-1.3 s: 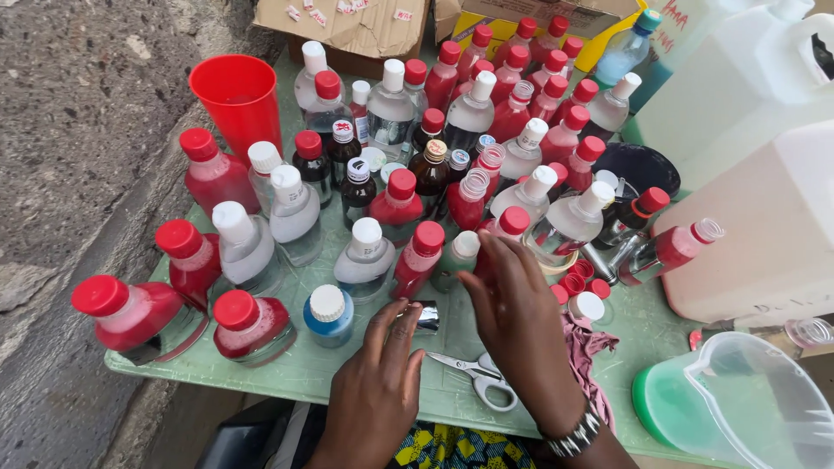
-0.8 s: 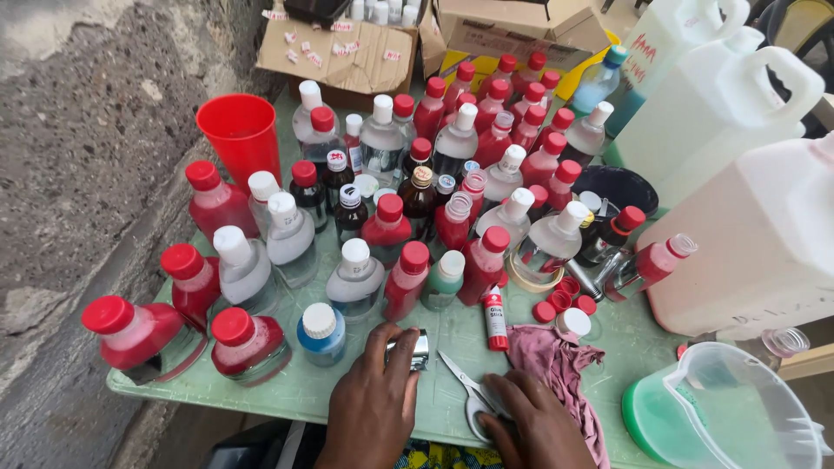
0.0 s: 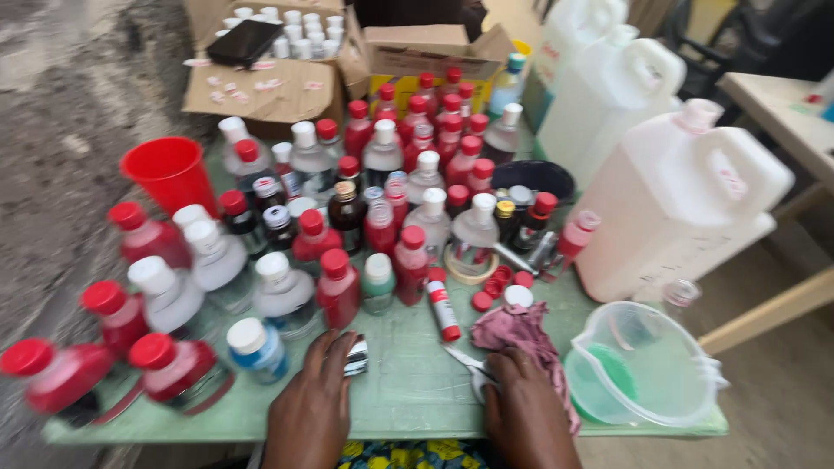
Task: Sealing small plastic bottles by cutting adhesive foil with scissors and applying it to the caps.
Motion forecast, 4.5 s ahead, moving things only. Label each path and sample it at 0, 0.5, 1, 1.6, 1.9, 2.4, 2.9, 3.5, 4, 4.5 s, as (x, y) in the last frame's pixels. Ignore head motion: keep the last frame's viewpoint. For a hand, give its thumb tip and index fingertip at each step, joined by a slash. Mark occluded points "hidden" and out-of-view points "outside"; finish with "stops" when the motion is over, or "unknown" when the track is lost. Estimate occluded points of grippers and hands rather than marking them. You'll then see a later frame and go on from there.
roll of silver adhesive foil: (353, 356) (381, 375) (395, 383) (396, 386) (394, 389) (398, 386) (403, 391) (400, 402) (396, 406) (393, 407)
left hand: (347, 386)/(353, 334) (380, 397)/(376, 348) (393, 407)/(390, 358) (394, 411)/(393, 360) (397, 422)/(390, 358) (400, 404)/(391, 361) (401, 414)/(392, 359) (417, 434)/(389, 376) (392, 447)/(371, 389) (386, 452)/(374, 375)
right hand: (486, 388)/(483, 365) (432, 408)/(429, 361) (412, 415)/(406, 389) (412, 410)/(404, 400) (414, 409)/(410, 408) (420, 406)/(414, 406) (435, 395)/(429, 393) (417, 405)/(422, 405) (429, 394)/(431, 411) (431, 392)/(432, 412)

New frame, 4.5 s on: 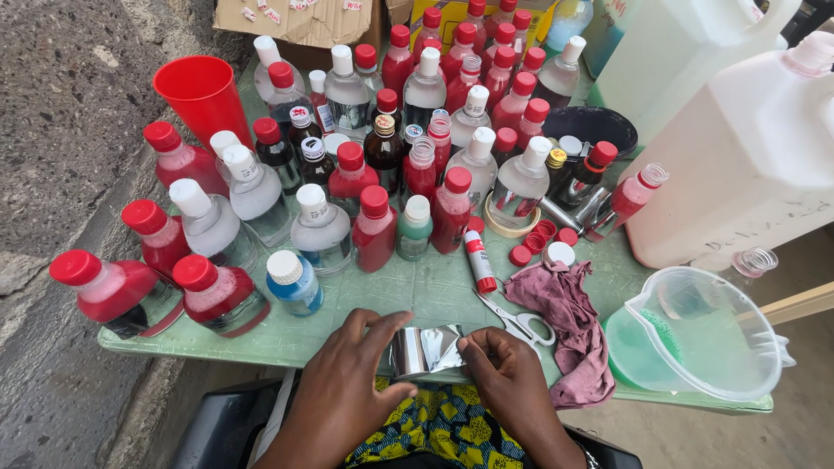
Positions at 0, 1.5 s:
roll of silver adhesive foil: (422, 350) (431, 312)
left hand: (414, 392)/(405, 318) (399, 331)/(414, 274)
right hand: (462, 339)/(461, 359) (488, 332)/(492, 351)

